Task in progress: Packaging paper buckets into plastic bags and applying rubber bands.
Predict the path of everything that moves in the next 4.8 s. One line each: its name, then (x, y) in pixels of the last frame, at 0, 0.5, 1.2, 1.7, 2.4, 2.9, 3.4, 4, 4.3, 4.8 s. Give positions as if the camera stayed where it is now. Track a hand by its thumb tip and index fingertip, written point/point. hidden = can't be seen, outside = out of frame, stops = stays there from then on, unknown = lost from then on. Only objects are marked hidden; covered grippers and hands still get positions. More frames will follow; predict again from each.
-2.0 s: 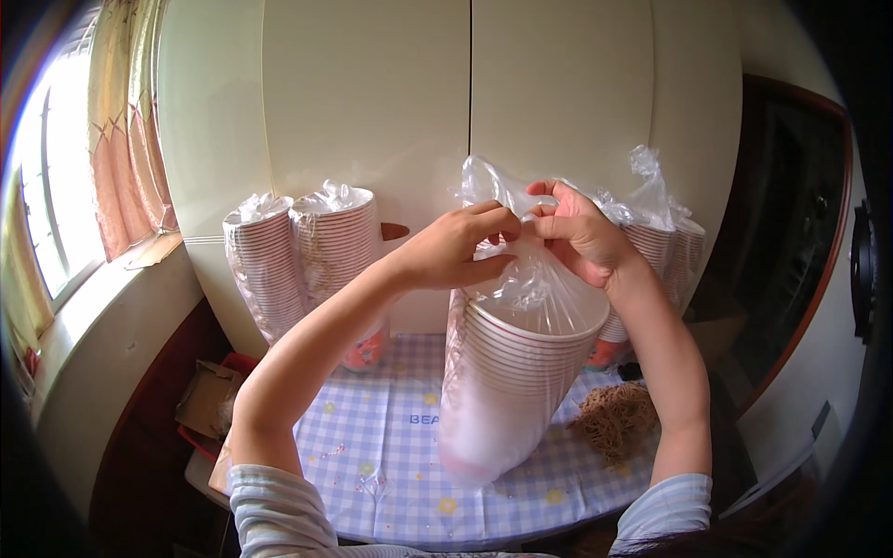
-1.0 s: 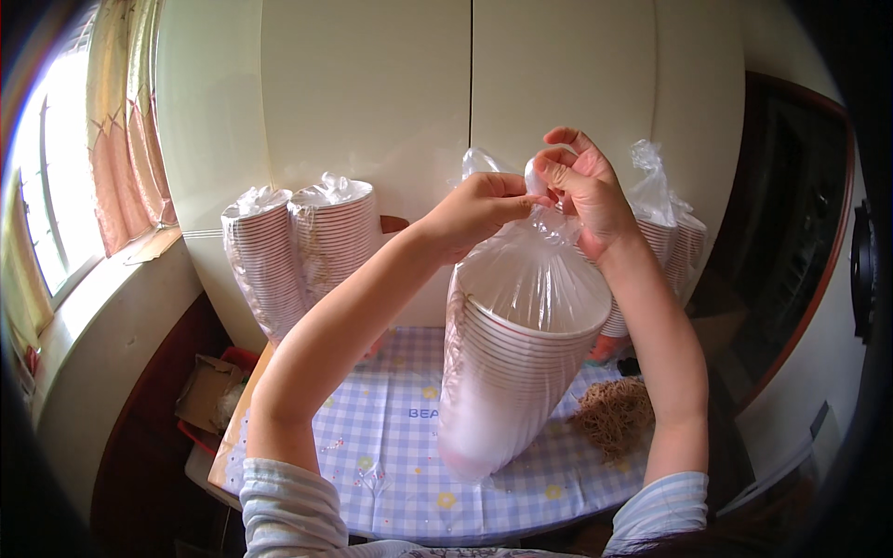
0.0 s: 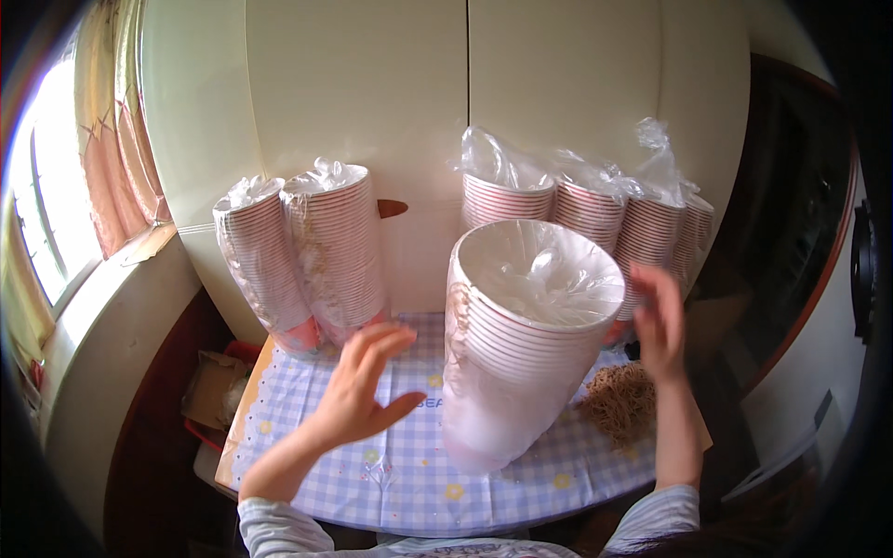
bagged bucket stack with rope handles: (519, 352) (528, 351) (444, 269) (430, 253) (425, 250) (429, 258) stops
left hand: (426, 394)/(418, 336) (459, 460)/(438, 416) (445, 375)/(407, 357) (435, 355)/(402, 338) (433, 356)/(401, 341) (422, 387)/(406, 367) (278, 425)/(260, 415) (309, 435)/(298, 420) (417, 474)/(422, 455) (454, 452)/(461, 436)
right hand: (633, 317)/(638, 280) (497, 469)/(541, 430) (456, 370)/(467, 356) (440, 373)/(449, 346) (444, 373)/(456, 351) (466, 405)/(475, 382) (531, 459)/(542, 433) (505, 496)/(523, 463) (432, 514)/(437, 480) (502, 481)/(506, 461)

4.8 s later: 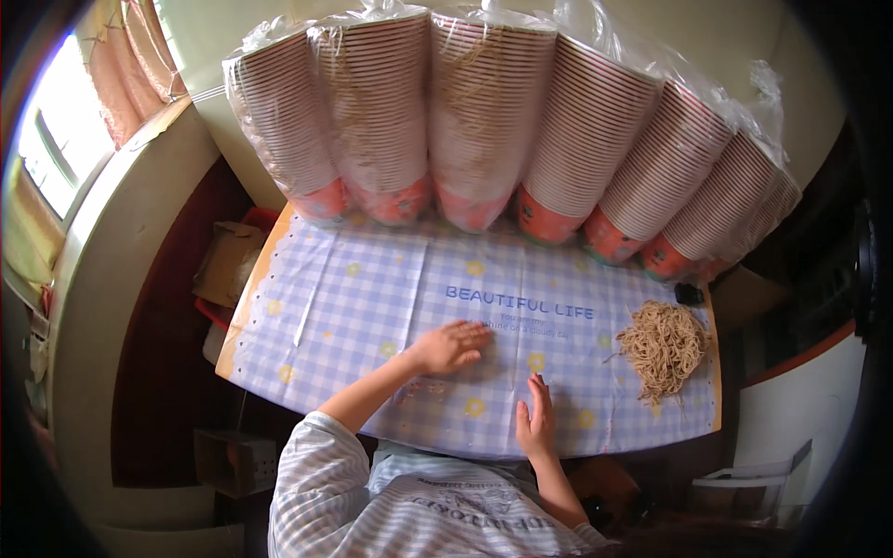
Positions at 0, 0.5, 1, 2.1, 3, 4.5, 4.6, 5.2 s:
left hand: (476, 358)/(486, 340) (404, 392)/(408, 364) (470, 421)/(474, 394) (437, 434)/(456, 438) (439, 430)/(463, 436) (181, 417)/(195, 407) (180, 406)/(188, 393) (583, 92)/(582, 43)
right hand: (521, 402)/(530, 380) (469, 410)/(492, 376) (490, 415)/(502, 380) (442, 467)/(434, 456) (441, 450)/(431, 427) (453, 460)/(448, 450) (453, 458)/(449, 448) (515, 423)/(519, 411)

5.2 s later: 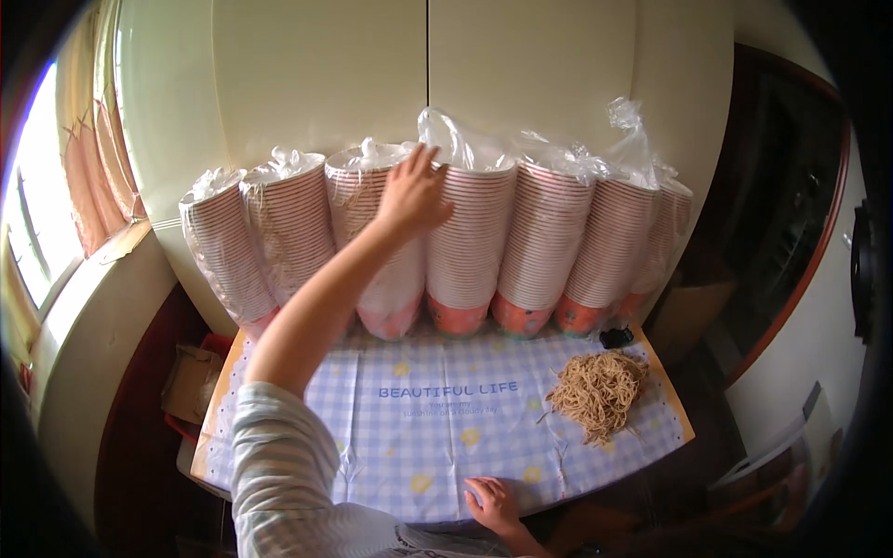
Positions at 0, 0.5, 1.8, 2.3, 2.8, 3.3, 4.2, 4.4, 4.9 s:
orange paper bucket stack: (467, 216) (470, 220) (427, 318) (447, 334) (441, 328) (441, 328) (441, 328) (441, 328) (448, 323)
orange paper bucket stack: (460, 290) (466, 295) (447, 399) (430, 428) stops
clear plastic bag: (465, 160) (461, 172) (416, 148) (514, 157) (545, 110) (492, 144) (493, 126) (545, 137) (509, 175)
left hand: (445, 204)/(438, 162) (478, 247)/(473, 230) (410, 383)/(404, 367) (431, 339)/(429, 308) (529, 66)/(524, 68) (473, 53)/(442, 64) outside (297, 121)/(309, 109) (377, 325)/(371, 266)
right hand: (468, 492)/(468, 481) (463, 496)/(464, 485) (490, 16)/(454, 29) (548, 7)/(540, 13) outside (493, 89)/(500, 98) outside (666, 100)/(641, 91) (514, 353)/(536, 290)

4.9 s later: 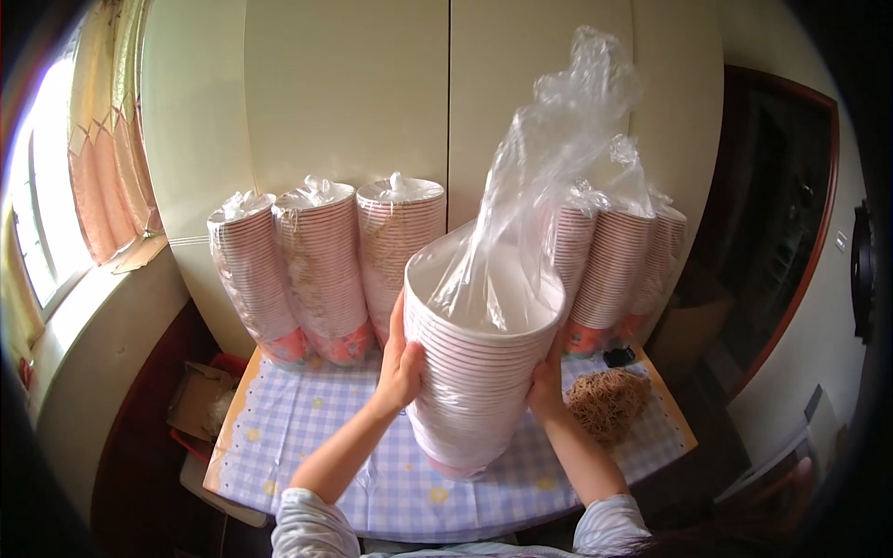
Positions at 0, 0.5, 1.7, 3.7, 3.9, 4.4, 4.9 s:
orange paper bucket stack: (479, 335) (478, 342) (471, 341) (496, 350) (500, 352) (503, 349) (498, 331)
clear plastic bag: (523, 209) (474, 260) (476, 313) (457, 479) (459, 480) (443, 475) (436, 472)
left hand: (416, 338)/(405, 288) (411, 424)/(407, 390) (411, 268)/(388, 209) (421, 452)/(423, 425) (444, 473)/(428, 432) (414, 449)/(408, 419) (500, 361)/(477, 331)
right hand: (533, 361)/(547, 309) (496, 442)/(518, 395) (582, 310)/(590, 233) (475, 469)/(498, 433) (466, 476)/(476, 446) (470, 477)/(479, 447) (464, 472)/(476, 439)

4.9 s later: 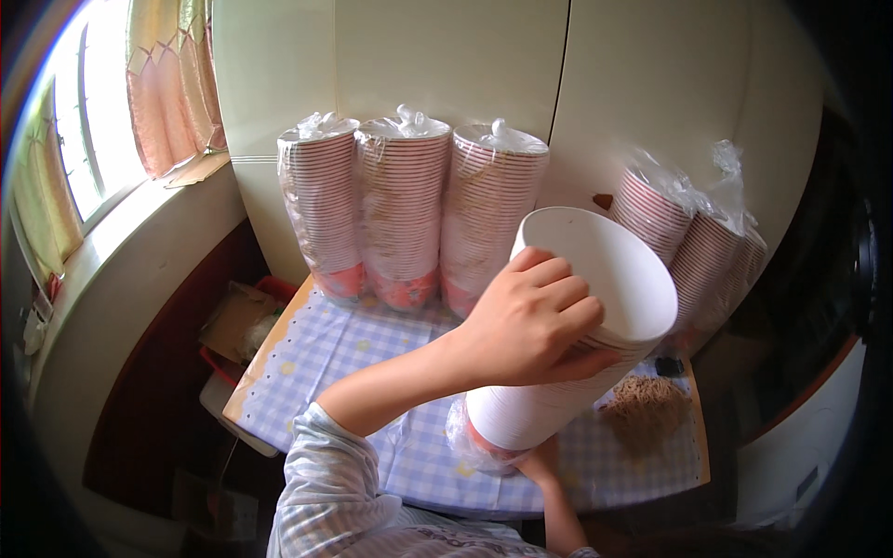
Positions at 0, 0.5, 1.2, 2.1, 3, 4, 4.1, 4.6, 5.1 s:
orange paper bucket stack: (586, 314) (361, 302) (345, 362) (339, 358) (340, 356) (331, 352) (330, 353) (336, 351) (351, 352)
orange paper bucket stack: (513, 416) (471, 388) (455, 379) (451, 377) (456, 373) (453, 371) (453, 372) (462, 375) (482, 376)
clear plastic bag: (474, 444) (483, 443) (558, 406) (668, 343) (647, 354) stops
left hand: (601, 354)/(589, 315) (301, 348)/(288, 331) (282, 359)/(283, 356) (274, 364)/(282, 361) (332, 370)/(312, 347) (368, 368)/(363, 351) (369, 369)/(363, 352) (378, 376)/(368, 358) (379, 370)/(373, 353)
right hand: (498, 448)/(520, 417) (501, 443)/(525, 410) (596, 405)/(600, 394) (646, 356)/(640, 348) (494, 381)/(490, 367) (375, 385)/(371, 359) (374, 385)/(368, 361) (381, 390)/(378, 368) (396, 398)/(403, 379)

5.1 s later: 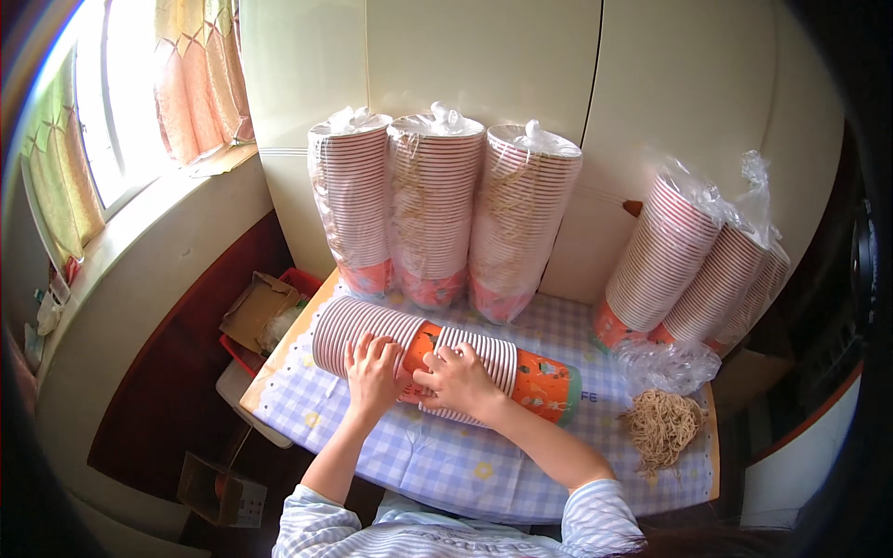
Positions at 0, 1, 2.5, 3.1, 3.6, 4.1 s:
orange paper bucket stack: (374, 349) (374, 361) (362, 365) stops
orange paper bucket stack: (505, 379) (547, 397) (537, 400) (554, 376) (560, 335) (568, 284)
left hand: (402, 368)/(397, 351) (372, 367)/(369, 347) (509, 441)/(511, 423) (479, 416)/(503, 413) (506, 447)/(507, 432) (508, 456)/(512, 447)
right hand: (418, 397)/(426, 379) (516, 444)/(547, 406) (499, 472)/(540, 432) (508, 457)/(504, 438) (526, 419)/(531, 393) (531, 364)/(538, 339)

